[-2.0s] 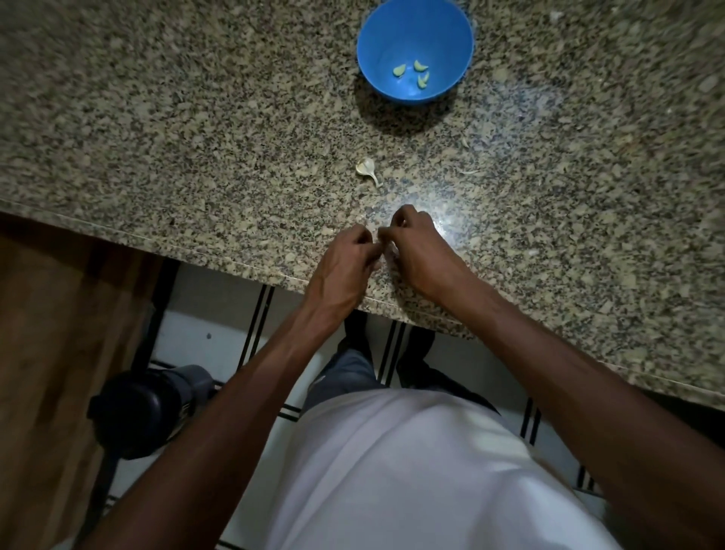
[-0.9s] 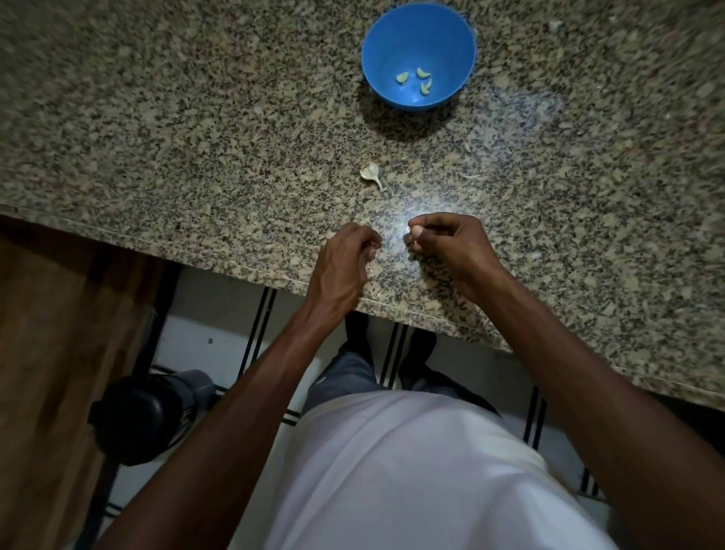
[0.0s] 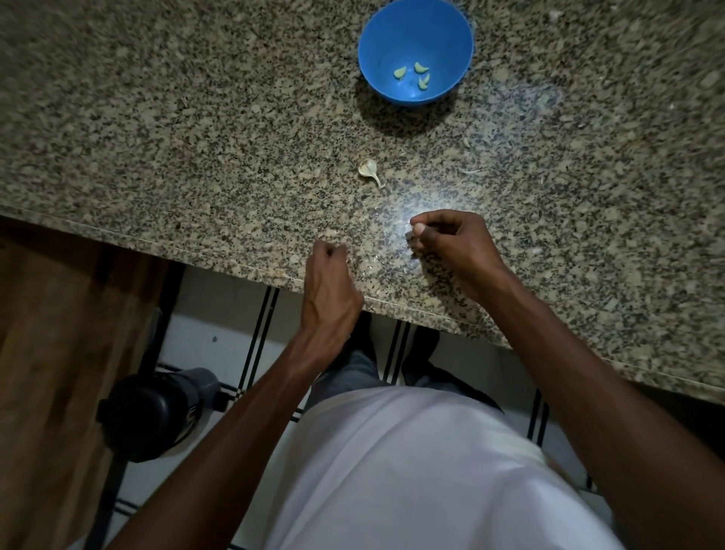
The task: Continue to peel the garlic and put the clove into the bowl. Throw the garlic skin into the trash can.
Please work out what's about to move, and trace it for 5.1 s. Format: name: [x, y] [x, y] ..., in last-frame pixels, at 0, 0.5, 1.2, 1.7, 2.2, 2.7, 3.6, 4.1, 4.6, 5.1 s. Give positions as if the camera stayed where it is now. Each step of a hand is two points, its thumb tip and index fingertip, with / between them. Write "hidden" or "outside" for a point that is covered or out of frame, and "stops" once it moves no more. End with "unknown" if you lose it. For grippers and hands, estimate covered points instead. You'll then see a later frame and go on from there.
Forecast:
bunch of garlic skins: [413, 232] [423, 235] [414, 243] [310, 245] [19, 445] outside [121, 444] [135, 422] hidden hidden
left hand: [342, 277]/[346, 247] [368, 264]/[366, 236] [386, 278]/[396, 274] [264, 262]/[263, 257] outside outside [128, 456]/[126, 454] [138, 440]/[144, 434] [109, 437]/[121, 424] [35, 386]/[39, 375]
right hand: [418, 230]/[415, 227] [426, 233]/[422, 232] [417, 239]/[412, 235] [310, 242]/[305, 239] [24, 445]/[11, 446] outside [125, 443]/[125, 442] [134, 420]/[136, 419] [130, 414]/[140, 411] [48, 359]/[58, 346]

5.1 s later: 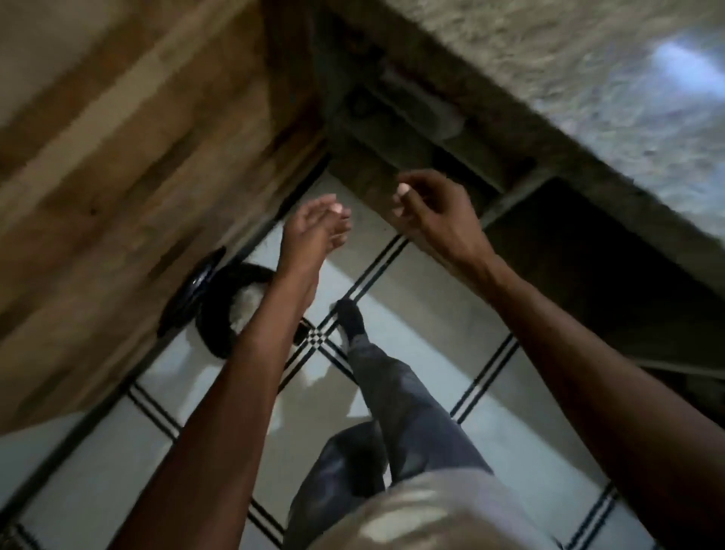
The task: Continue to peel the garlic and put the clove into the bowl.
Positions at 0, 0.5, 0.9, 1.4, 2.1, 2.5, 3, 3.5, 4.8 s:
left hand: [338, 212]/[339, 203] outside outside outside outside outside outside outside outside
right hand: [404, 187]/[398, 180] outside outside outside outside outside outside outside outside

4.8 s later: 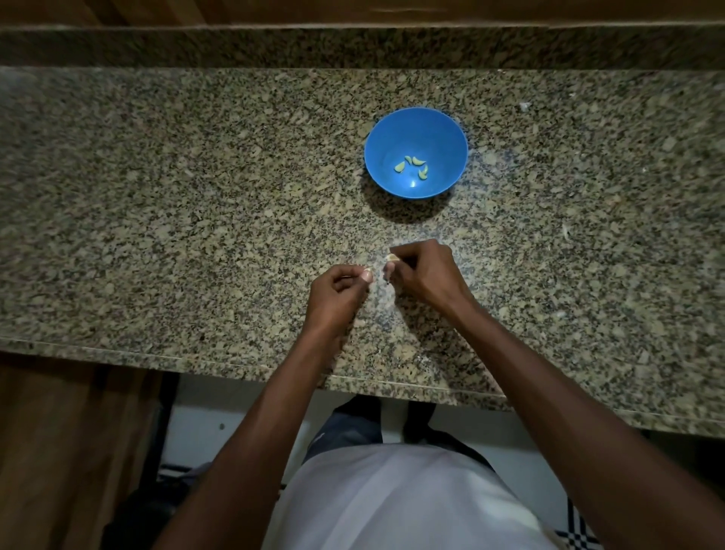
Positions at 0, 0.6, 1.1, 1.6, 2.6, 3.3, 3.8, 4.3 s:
garlic bulb with stem: [392, 260] [374, 255] stops
pale garlic clove: [367, 271] [412, 287] [396, 287] [391, 287] [404, 279] [410, 282] [411, 289] [413, 284]
left hand: [369, 276]/[365, 275] [413, 291]/[410, 286] [395, 289]/[393, 278] [392, 287]/[391, 278] [402, 283]/[401, 274] [403, 281]/[403, 276] [406, 291]/[408, 289] [406, 276]/[409, 284]
right hand: [391, 260]/[398, 275] [419, 289]/[413, 286] [431, 281]/[430, 281] [434, 283]/[430, 290] [423, 283]/[421, 276] [414, 289]/[410, 281] [418, 287]/[413, 282] [421, 281]/[415, 278]

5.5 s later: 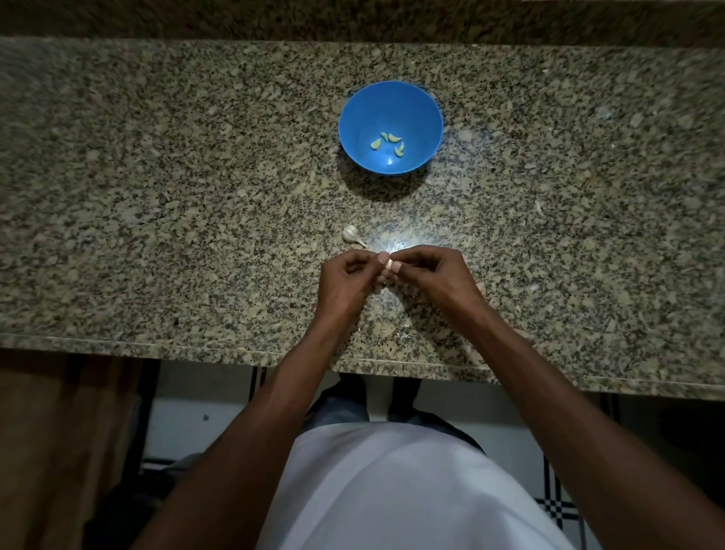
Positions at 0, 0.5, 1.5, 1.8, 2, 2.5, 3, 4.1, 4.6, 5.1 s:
pale garlic clove: [390, 264] [387, 262] [389, 270] [386, 271] [385, 264] [381, 274] [384, 269] [383, 280] [385, 269] [385, 271]
left hand: [386, 257]/[382, 263] [383, 253]/[387, 265] [366, 272]/[367, 263] [390, 273]/[382, 264] [381, 267]/[377, 263] [372, 277]/[371, 273] [380, 267]/[380, 264] [366, 275]/[374, 278] [379, 270]/[377, 266] [381, 275]/[377, 278]
right hand: [395, 266]/[393, 260] [394, 262]/[394, 260] [392, 274]/[391, 260] [385, 275]/[390, 260] [384, 270]/[388, 264] [383, 276]/[384, 272] [389, 271]/[388, 269] [386, 282]/[388, 286] [389, 272]/[389, 273] [385, 270]/[388, 275]

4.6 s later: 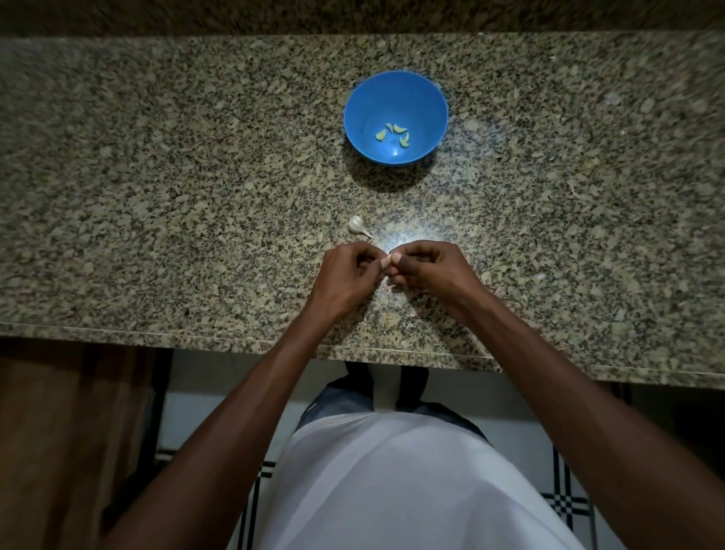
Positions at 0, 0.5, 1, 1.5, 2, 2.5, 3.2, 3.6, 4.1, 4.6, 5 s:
pale garlic clove: [390, 259] [391, 260] [388, 257] [389, 254] [388, 254] [381, 257] [382, 254] [385, 256] [393, 253] [409, 217] [412, 215]
left hand: [384, 259]/[382, 256] [386, 265]/[382, 268] [382, 256]/[378, 266] [387, 253]/[382, 257] [383, 254]/[377, 255] [374, 253]/[374, 250] [380, 250]/[373, 248] [380, 250]/[378, 251] [372, 257]/[367, 253] [371, 260]/[365, 252] [352, 260]/[361, 243]
right hand: [394, 261]/[394, 263] [390, 259]/[393, 264] [388, 259]/[390, 261] [393, 253]/[390, 252] [391, 257]/[387, 254] [386, 263]/[385, 248] [383, 250]/[385, 250] [385, 262]/[387, 254] [390, 263]/[389, 253] [420, 215]/[411, 214] [448, 238]/[441, 249]

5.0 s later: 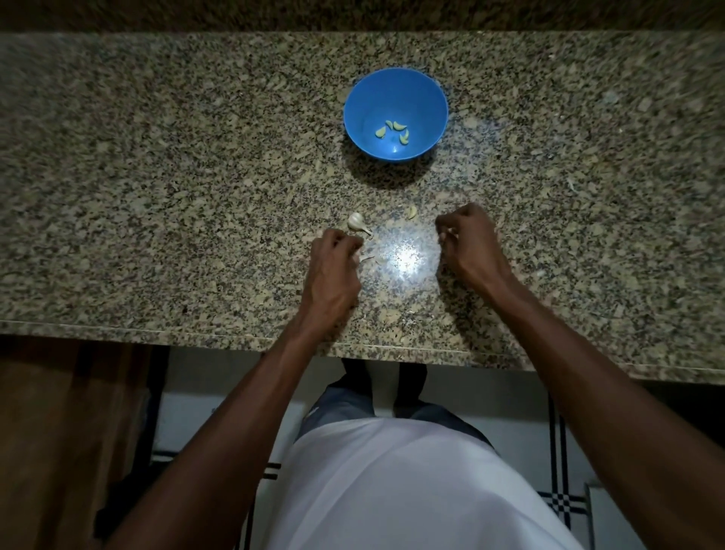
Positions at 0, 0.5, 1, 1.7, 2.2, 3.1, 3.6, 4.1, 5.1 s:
bunch of garlic skins: [450, 232] [430, 240] [465, 199] [405, 310] [397, 329] [389, 325] [392, 319] [393, 296] [415, 288]
left hand: [352, 257]/[360, 240] [362, 284]/[382, 253] [361, 280]/[375, 262] [372, 305]/[388, 283] [365, 328]/[378, 306] [383, 325]/[387, 314] [377, 313]/[380, 314] [370, 287]/[369, 289] [382, 322]/[388, 322]
right hand: [448, 234]/[440, 245] [438, 253]/[427, 246] [465, 207]/[461, 195] [412, 318]/[403, 309] [416, 343]/[406, 349] [397, 329]/[392, 334] [401, 318]/[397, 332] [391, 287]/[390, 288] [417, 285]/[414, 287]

